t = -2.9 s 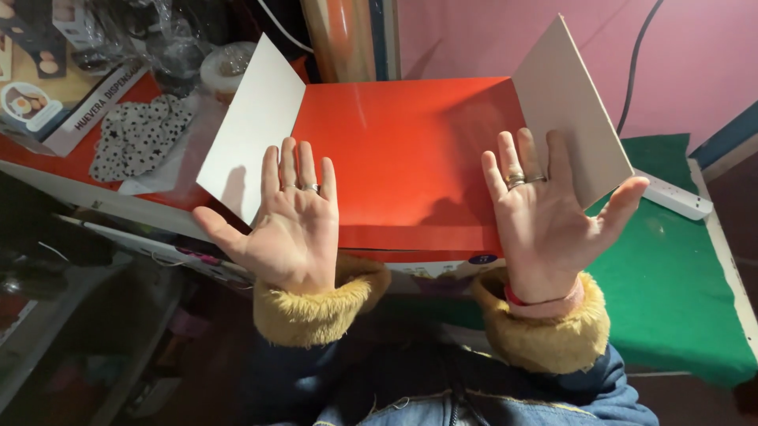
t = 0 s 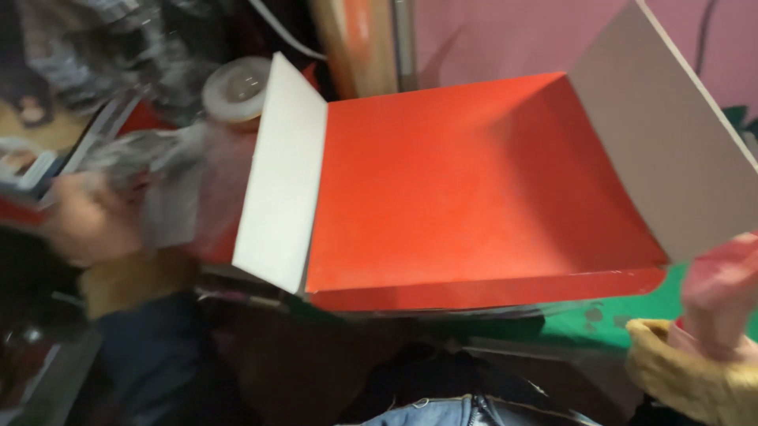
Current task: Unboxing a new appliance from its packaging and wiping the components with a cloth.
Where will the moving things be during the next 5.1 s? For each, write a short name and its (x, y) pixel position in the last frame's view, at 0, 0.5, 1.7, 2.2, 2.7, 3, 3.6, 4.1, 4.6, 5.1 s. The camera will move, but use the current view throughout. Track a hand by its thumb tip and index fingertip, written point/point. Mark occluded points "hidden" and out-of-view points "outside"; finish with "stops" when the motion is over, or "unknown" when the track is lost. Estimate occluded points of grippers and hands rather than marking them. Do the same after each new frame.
red cardboard box with white flaps: (462, 195) (462, 195) (418, 236) (436, 242) (456, 256) (482, 260) (491, 270) (526, 245) (542, 238) (542, 238)
white cloth with black stars: (136, 160) (184, 339) (382, 371) (370, 371) (454, 404) outside (305, 392) outside (478, 363) (679, 180)
left hand: (114, 195)/(104, 198) (189, 350)/(172, 332) (322, 307)/(315, 291) (302, 308)/(299, 288) (392, 337)/(390, 308) (374, 377)/(304, 337) (252, 298)/(261, 309) (324, 358)/(305, 325) unknown

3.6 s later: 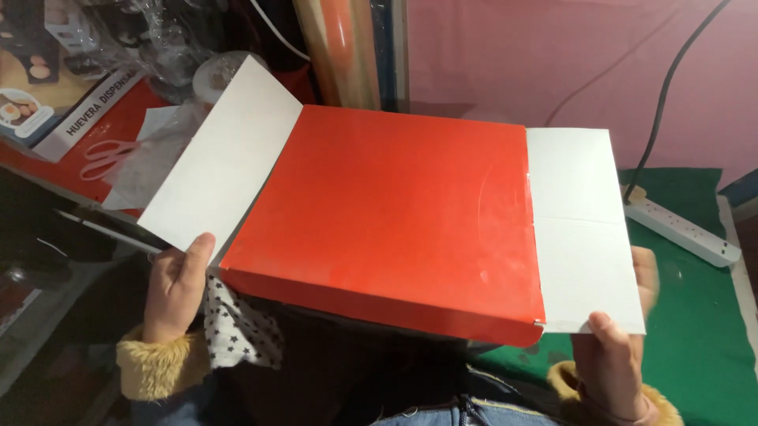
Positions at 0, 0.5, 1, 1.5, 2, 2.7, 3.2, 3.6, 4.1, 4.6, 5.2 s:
red cardboard box with white flaps: (391, 219) (436, 210) (441, 199) (441, 199) (437, 210) (461, 215) (447, 217) (452, 211) (454, 208) (444, 190) (438, 198)
white cloth with black stars: (240, 331) (320, 373) (374, 280) (471, 113) (480, 100) (366, 172) (479, 270) (587, 173) (518, 110) (517, 260) (489, 265)
left hand: (203, 242)/(213, 257) (261, 303)/(251, 276) unknown
right hand: (603, 318)/(633, 269) (632, 201)/(600, 190) outside/(745, 260) (486, 134)/(461, 68) (483, 113)/(500, 69) (364, 207)/(332, 184) (500, 296)/(458, 285) (599, 184)/(580, 156) (531, 120)/(514, 98) (528, 280)/(508, 268) (498, 289)/(473, 277)

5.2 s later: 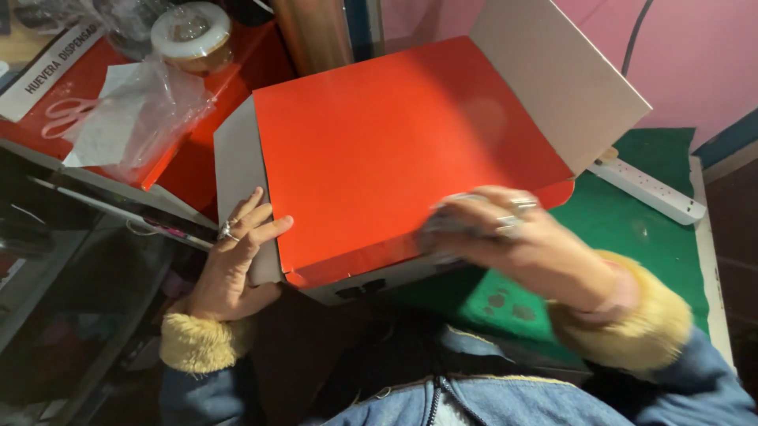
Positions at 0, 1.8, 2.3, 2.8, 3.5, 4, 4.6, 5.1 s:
red cardboard box with white flaps: (403, 166) hidden (345, 153) (336, 188) (262, 270) (261, 275) (249, 310) (247, 287)
white cloth with black stars: (448, 231) hidden hidden (597, 164) (493, 197) (473, 157) (386, 274) (381, 155)
left hand: (279, 283)/(267, 230) (152, 273)/(172, 245) (172, 113)/outside (195, 144)/(188, 109) outside outside (80, 379)/(12, 324) (51, 310)/outside

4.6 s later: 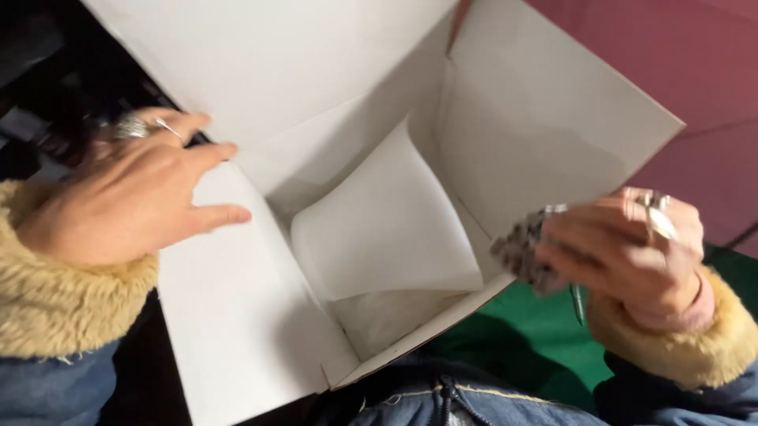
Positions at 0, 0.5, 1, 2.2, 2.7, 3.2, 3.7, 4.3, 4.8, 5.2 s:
red cardboard box with white flaps: (385, 225) (389, 206) (393, 200) (396, 202) (393, 203) (397, 199) (395, 199) (401, 199) (412, 206) (400, 215)
white cloth with black stars: (529, 251) (571, 150) (565, 147) (547, 285) stops
translucent white plastic bucket: (385, 227) (385, 227) (385, 227) (400, 216) (394, 214) (400, 213) (397, 205) (395, 188) (406, 167) (387, 199)
left hand: (235, 209)/(214, 142) (248, 146)/(209, 44) (249, 140)/(206, 52) (273, 157)/(252, 80) (267, 164)/(252, 75) (265, 163)/(249, 74) (265, 165)/(249, 77) (269, 168)/(253, 83) (275, 175)/(263, 86) (260, 191)/(285, 167)
right hand: (570, 225)/(592, 213) (578, 105)/(592, 93) (560, 151)/(578, 104) (452, 230)/(459, 205) (441, 213)/(443, 207) (466, 196)/(449, 184) (495, 181)/(478, 166) (527, 207)/(518, 179) (474, 284)/(433, 266) (444, 323)/(432, 302)

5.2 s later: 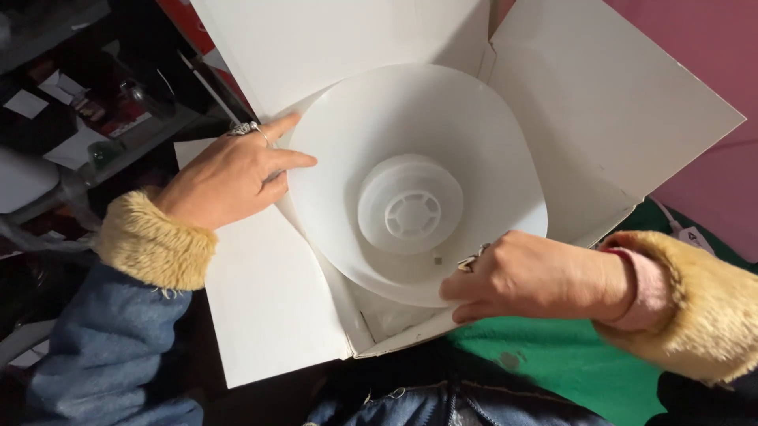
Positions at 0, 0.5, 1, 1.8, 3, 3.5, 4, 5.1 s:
red cardboard box with white flaps: (426, 207) (423, 205) (407, 202) (399, 197) (389, 202) stops
translucent white plastic bucket: (417, 189) (424, 198) (410, 196) (404, 199) (402, 217) stops
round white speaker base: (410, 205) (410, 205) (410, 205) (381, 175) (320, 141) (326, 139) (329, 145) (328, 160)
left hand: (286, 178)/(311, 156) (299, 184)/(321, 176) (306, 192)/(314, 176) (299, 188)/(308, 167) (280, 176)/(260, 139) (290, 179)/(262, 135) (289, 182)/(277, 130) (286, 196)/(282, 137)
right hand: (469, 317)/(456, 296) (461, 216)/(435, 175) (419, 193)/(410, 158) (427, 176)/(377, 131) (380, 85)/(360, 49) (354, 111)/(353, 72) (361, 128)/(362, 79) (360, 134)/(358, 93)

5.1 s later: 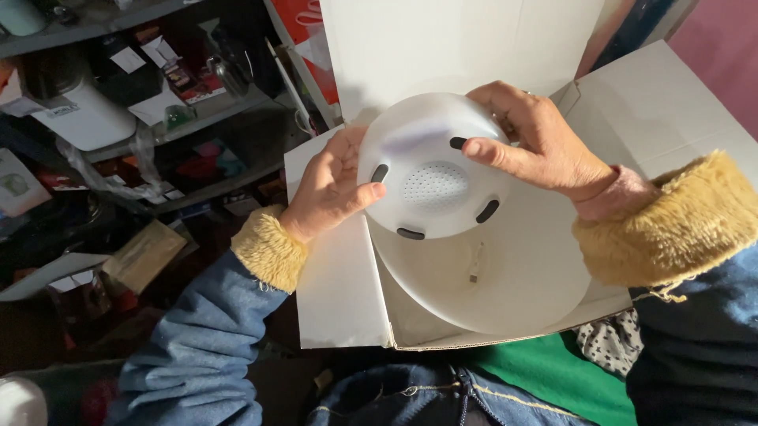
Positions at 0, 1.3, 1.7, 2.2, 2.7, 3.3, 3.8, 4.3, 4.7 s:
round white speaker base: (434, 167) (425, 127) (415, 130) (410, 131) (405, 158) (416, 151) (407, 128) (429, 141) (441, 142)
left hand: (380, 190)/(385, 134) (380, 198)/(356, 109) (376, 194)/(351, 124) (378, 196)/(344, 131) (363, 178)/(335, 130) (361, 190)/(362, 132) (383, 199)/(338, 127) (407, 216)/(369, 136) (412, 231)/(366, 133)
right hand: (470, 149)/(467, 110) (487, 156)/(471, 85) (485, 172)/(469, 76) (478, 176)/(466, 77) (481, 164)/(455, 153) (495, 153)/(461, 175) (456, 169)/(458, 102) (469, 155)/(412, 176) (470, 177)/(444, 149)

